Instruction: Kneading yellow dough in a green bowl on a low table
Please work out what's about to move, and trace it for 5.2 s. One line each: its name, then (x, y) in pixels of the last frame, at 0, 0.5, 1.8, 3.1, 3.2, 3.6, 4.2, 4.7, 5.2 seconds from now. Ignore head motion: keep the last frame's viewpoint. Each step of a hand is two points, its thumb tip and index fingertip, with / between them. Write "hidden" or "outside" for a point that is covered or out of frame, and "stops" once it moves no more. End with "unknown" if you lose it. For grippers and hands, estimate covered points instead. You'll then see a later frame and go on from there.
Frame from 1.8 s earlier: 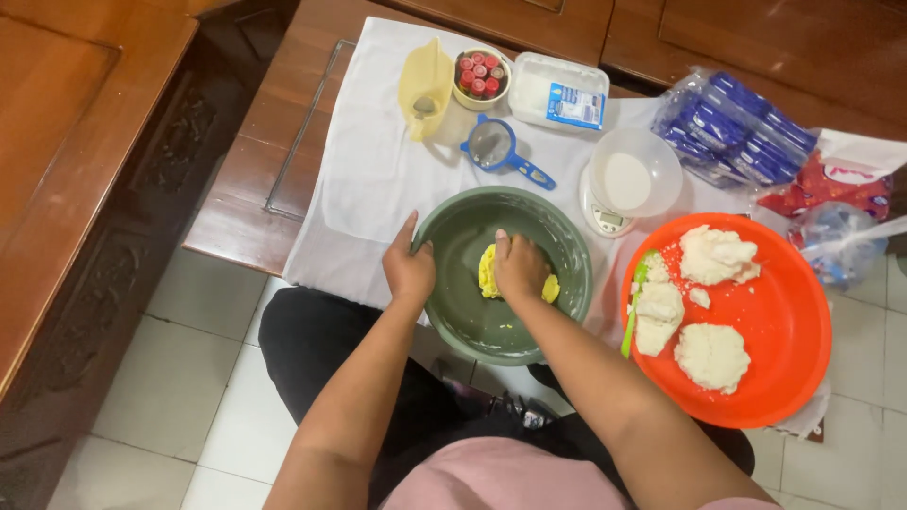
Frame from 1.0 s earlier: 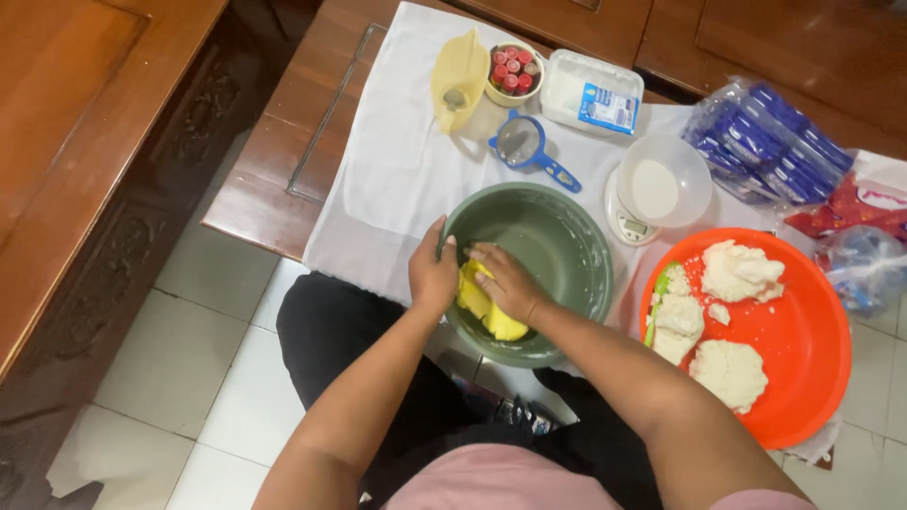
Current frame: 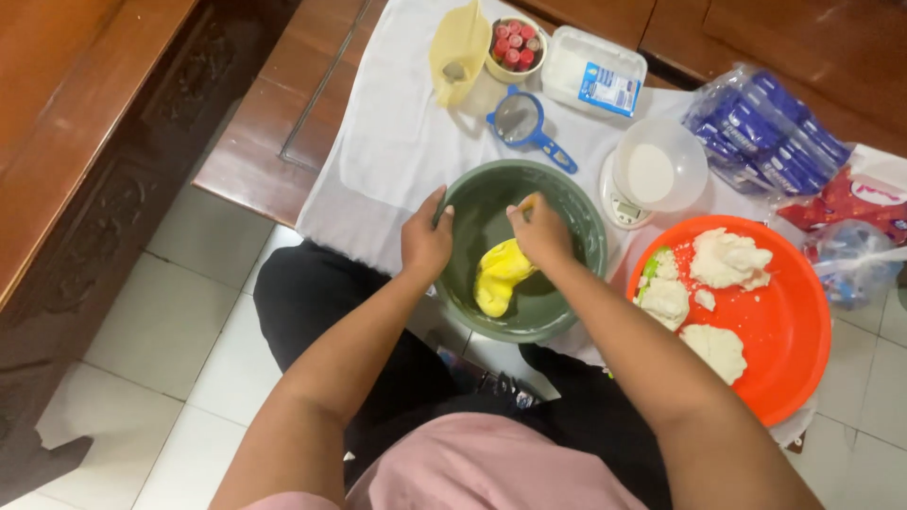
yellow dough: (503, 272) (485, 302) (508, 279) (486, 270) (492, 269) (473, 309) (493, 280) (480, 310) (478, 293)
left hand: (450, 213)/(443, 189) (454, 207)/(449, 186) (448, 209)/(443, 189) (437, 238)/(425, 226) (433, 232)/(425, 223) (441, 224)/(437, 211) (440, 228)/(436, 211) (450, 219)/(446, 204) (444, 229)/(437, 210)
right hand: (509, 211)/(521, 214) (458, 266)/(468, 259) (452, 276)/(477, 274) (469, 215)/(479, 239) (476, 226)/(496, 233) (449, 248)/(450, 235) (478, 216)/(492, 226) (457, 276)/(470, 266) (455, 248)/(470, 253)

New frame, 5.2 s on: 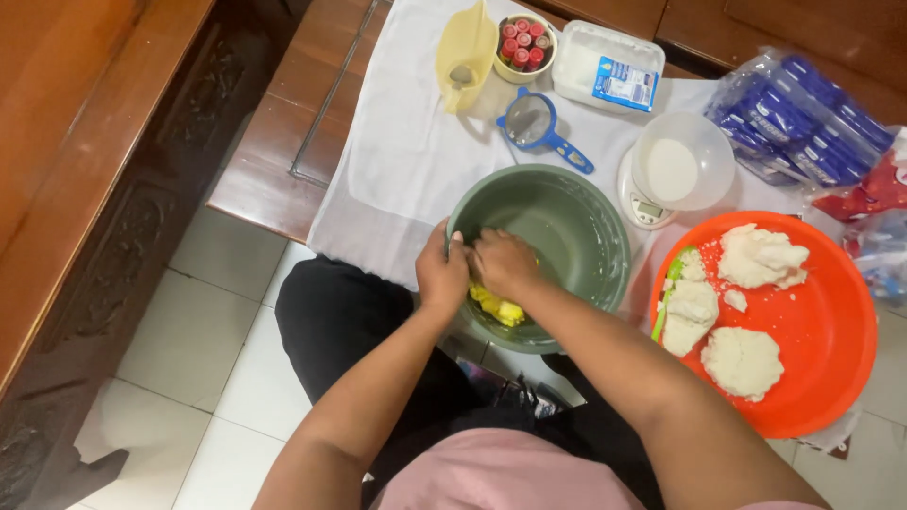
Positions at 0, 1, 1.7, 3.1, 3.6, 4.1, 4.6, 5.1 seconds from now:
yellow dough: (496, 300) (513, 285) (494, 310) (502, 309) (533, 302) (520, 290) (497, 297) (493, 307)
right hand: (471, 256)/(486, 260) (466, 263)/(483, 267) (464, 247)/(470, 244) (457, 264)/(480, 264) (492, 310)/(510, 308) (467, 291)/(492, 290) (491, 261)/(487, 243) (463, 247)/(472, 249)

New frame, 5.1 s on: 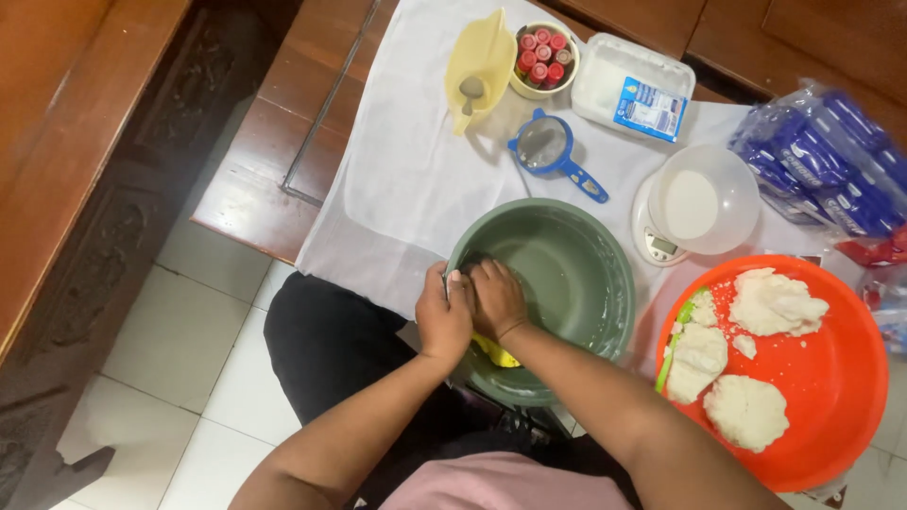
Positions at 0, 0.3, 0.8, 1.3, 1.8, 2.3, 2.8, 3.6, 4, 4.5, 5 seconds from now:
yellow dough: (493, 344) (505, 324) (502, 353) (503, 348) (509, 359) (521, 329) (481, 284) (520, 334) (491, 351) (505, 340) (529, 350)
green plastic bowl: (539, 300) (539, 307) (545, 311) (545, 314) (544, 312) (544, 311) (548, 323) (543, 310) (540, 308) (542, 308) (545, 322)
left hand: (455, 276)/(453, 266) (450, 278)/(447, 269) (463, 273)/(460, 262) (457, 277)/(453, 265) (459, 275)/(457, 263) (453, 269)/(455, 245) (456, 276)/(462, 253) (449, 259)/(458, 239) (449, 258)/(452, 241) (454, 260)/(455, 240) (467, 275)/(466, 262)
right hand: (465, 280)/(474, 281) (502, 244)/(501, 277) (498, 337)/(498, 316) (471, 303)/(489, 305) (499, 347)/(506, 333) (475, 326)/(489, 322) (503, 241)/(498, 252) (503, 308)/(507, 290) (473, 336)/(478, 334) (452, 296)/(470, 308) (520, 312)/(521, 297)

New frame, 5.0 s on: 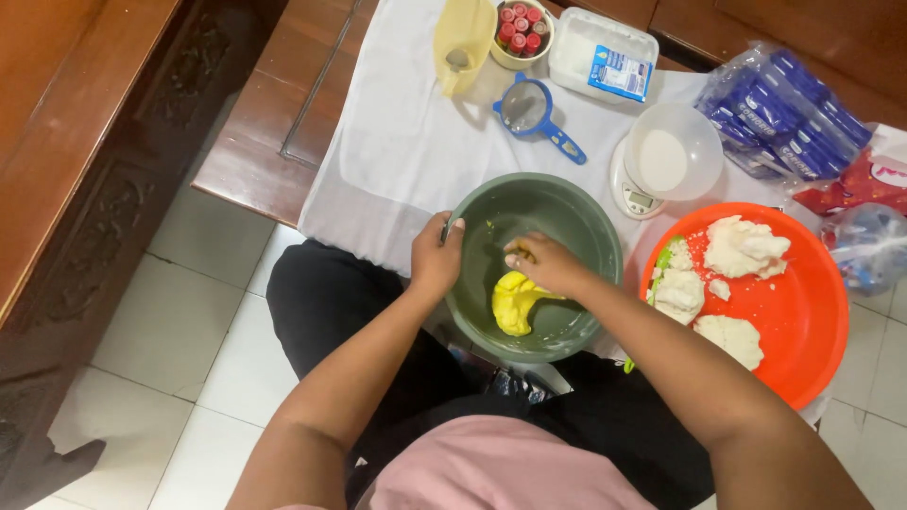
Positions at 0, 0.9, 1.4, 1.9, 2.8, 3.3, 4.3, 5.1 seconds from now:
yellow dough: (520, 299) (527, 252) (485, 285) (512, 291) (493, 295) (492, 309) (505, 286) (503, 285)
left hand: (460, 224)/(458, 216) (459, 227)/(457, 202) (461, 227)/(459, 207) (455, 216)/(454, 195) (452, 236)/(448, 222) (475, 216)/(475, 204) (467, 212)/(466, 210) (463, 213)/(464, 211)
right hand: (509, 262)/(510, 252) (548, 216)/(553, 228) (463, 254)/(471, 254) (503, 245)/(498, 239) (481, 228)/(478, 250) (494, 294)/(503, 280) (516, 244)/(500, 242) (501, 216)/(496, 245)

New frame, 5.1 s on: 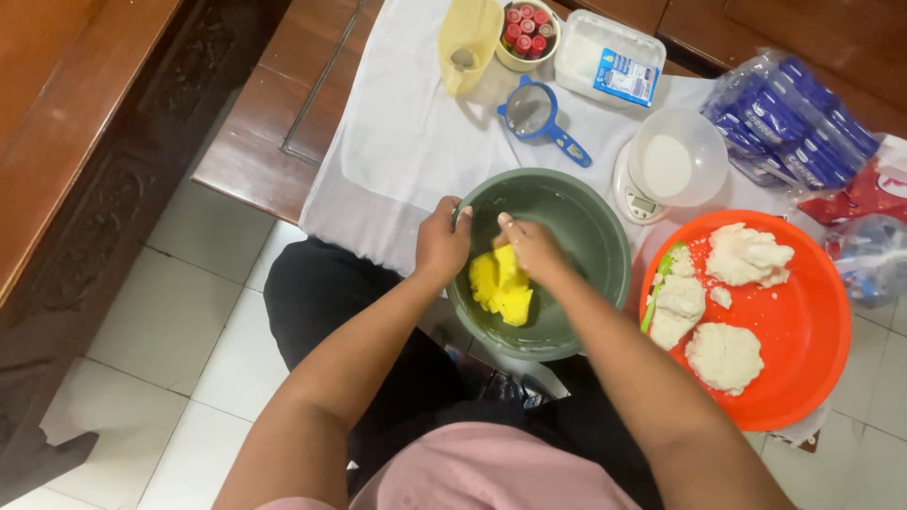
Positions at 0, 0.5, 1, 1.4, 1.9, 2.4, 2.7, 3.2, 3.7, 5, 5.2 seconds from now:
yellow dough: (502, 285) (521, 294) (521, 286) stops
left hand: (463, 212)/(464, 210) (477, 207)/(475, 202) (469, 207)/(467, 204) (478, 206)/(476, 202) (530, 238)/(517, 207) (565, 237)/(564, 232) (545, 258)/(533, 222) (583, 280)/(563, 240) (591, 278)/(557, 236) (597, 264)/(564, 239) (597, 250)/(564, 244)
right hand: (502, 216)/(496, 245) (493, 256)/(509, 241) (494, 239)/(502, 237) (554, 221)/(566, 208) (538, 228)/(539, 227) (562, 223)/(570, 201) (616, 223)/(591, 205) (673, 234)/(603, 196) (662, 229)/(595, 190) (662, 209)/(617, 177) (642, 236)/(603, 192)

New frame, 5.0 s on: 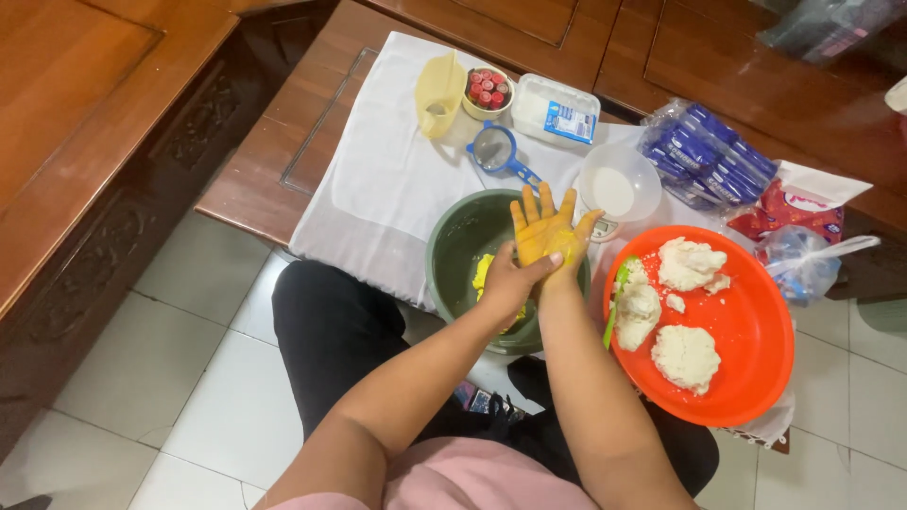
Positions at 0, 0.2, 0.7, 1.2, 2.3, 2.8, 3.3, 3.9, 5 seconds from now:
left hand: (559, 255)/(531, 243) (558, 246)/(533, 250) (545, 247)/(530, 252) (474, 215)/(499, 227) (517, 213)/(521, 224) (520, 215)/(512, 238) (506, 211)/(513, 235) (537, 236)/(534, 233) (530, 250)/(523, 247)
right hand: (608, 210)/(570, 189) (595, 234)/(561, 205) (611, 228)/(565, 197) (522, 225)/(549, 193) (508, 283)/(523, 229) (522, 288)/(515, 247) (510, 299)/(519, 237) (512, 302)/(515, 250) (509, 303)/(495, 270)

